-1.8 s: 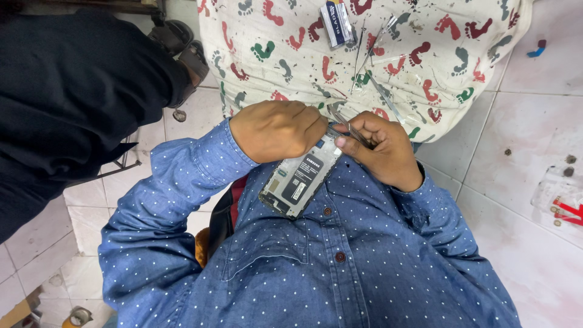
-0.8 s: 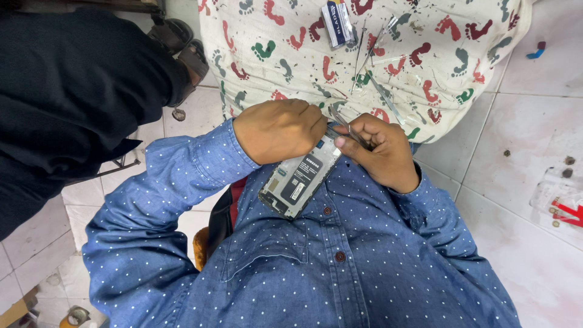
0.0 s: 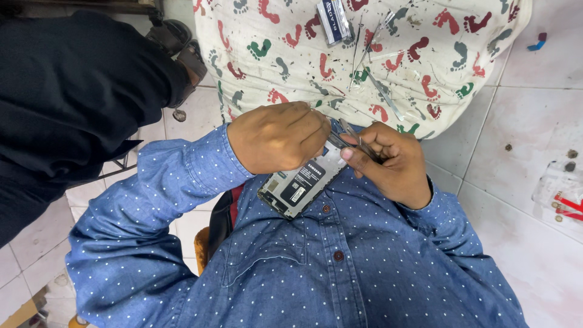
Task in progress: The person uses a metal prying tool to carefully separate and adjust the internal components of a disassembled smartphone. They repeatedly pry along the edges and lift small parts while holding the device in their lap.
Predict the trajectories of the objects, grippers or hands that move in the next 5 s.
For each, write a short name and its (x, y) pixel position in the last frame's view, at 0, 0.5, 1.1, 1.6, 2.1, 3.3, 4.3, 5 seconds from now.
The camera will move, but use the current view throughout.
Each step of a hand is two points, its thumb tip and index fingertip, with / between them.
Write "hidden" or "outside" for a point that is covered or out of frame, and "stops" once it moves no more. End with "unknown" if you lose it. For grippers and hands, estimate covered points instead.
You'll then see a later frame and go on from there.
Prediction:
disassembled Samsung smartphone: (305, 175) (307, 169) (309, 166) (311, 168) (309, 172) (326, 160) (326, 164) (341, 157)
metal prying tool: (362, 141) (367, 142) (373, 129) (377, 142) (385, 139) (372, 190) (392, 163) (414, 154)
left hand: (315, 132)/(322, 118) (319, 126)/(316, 112) (312, 109)/(356, 106) (331, 123)/(343, 122) (300, 97)/(357, 137) (292, 106)/(338, 110) (300, 110)/(342, 115) (311, 111)/(360, 110)
right hand: (348, 155)/(347, 146) (354, 156)/(355, 148) (366, 138)/(367, 121) (362, 140)/(361, 129) (385, 146)/(382, 128) (326, 159)/(327, 139) (333, 142)/(321, 131) (352, 135)/(388, 92)

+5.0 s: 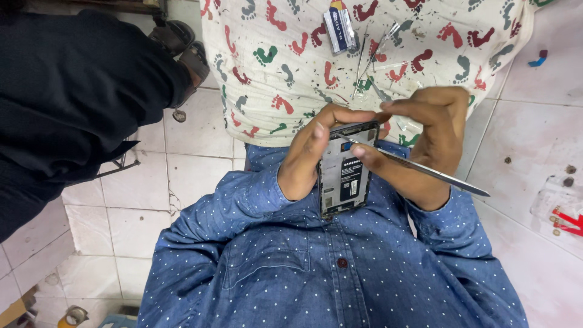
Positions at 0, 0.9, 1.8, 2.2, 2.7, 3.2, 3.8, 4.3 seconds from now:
disassembled Samsung smartphone: (346, 169) (337, 171) (341, 175) (341, 176) (343, 176) (342, 172) (340, 172) (316, 173)
metal prying tool: (419, 168) (397, 151) (396, 145) (395, 147) (396, 148) (394, 148) (391, 146) (388, 148)
left hand: (318, 124)/(365, 123) (349, 128)/(370, 124) (363, 137)/(374, 128) (365, 139)/(376, 131) (367, 139)/(380, 133) (378, 147)/(378, 129) (371, 153)/(374, 123) (349, 161)/(365, 136)
right hand: (357, 147)/(394, 106) (416, 159)/(414, 138) (401, 153)/(403, 142) (403, 154)/(405, 143) (406, 154)/(409, 144) (400, 162)/(404, 147) (396, 160)/(407, 150) (398, 156)/(399, 145)

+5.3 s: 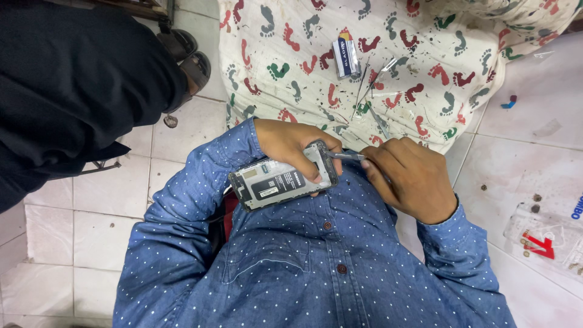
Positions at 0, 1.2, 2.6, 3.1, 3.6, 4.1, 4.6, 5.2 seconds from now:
disassembled Samsung smartphone: (283, 177) (327, 167) (344, 179) (346, 181) (339, 181) (340, 180) (344, 175) (338, 178)
metal prying tool: (357, 157) hidden hidden hidden hidden hidden (405, 168) (401, 168)
left hand: (313, 183)/(338, 175) (334, 137)/(352, 126) (348, 151)/(362, 143) (347, 160)/(363, 155) (354, 157)/(361, 157) (356, 157)/(364, 155) (367, 174)/(370, 149) (368, 169)/(373, 143)
right hand: (366, 164)/(367, 154) (373, 165)/(366, 138) (366, 189)/(358, 160) (376, 190)/(366, 164) (381, 181)/(369, 161) (369, 173)/(384, 172) (379, 167)/(391, 158) (382, 166)/(395, 157)

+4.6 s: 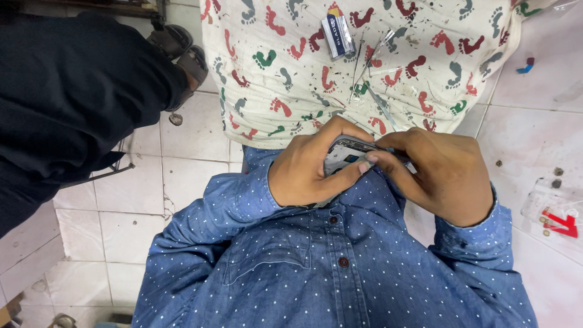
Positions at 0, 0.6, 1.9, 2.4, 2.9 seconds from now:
metal prying tool: (401, 157) (396, 157) (405, 158) (397, 171) (395, 163)
left hand: (360, 166)/(362, 139) (361, 160)/(365, 132) (334, 131)/(337, 118) (317, 126)/(332, 115) (324, 123)/(319, 128)
right hand: (373, 157)/(385, 146) (376, 156)/(390, 145) (368, 148)/(370, 132) (359, 155)/(363, 136) (358, 157)/(355, 141)

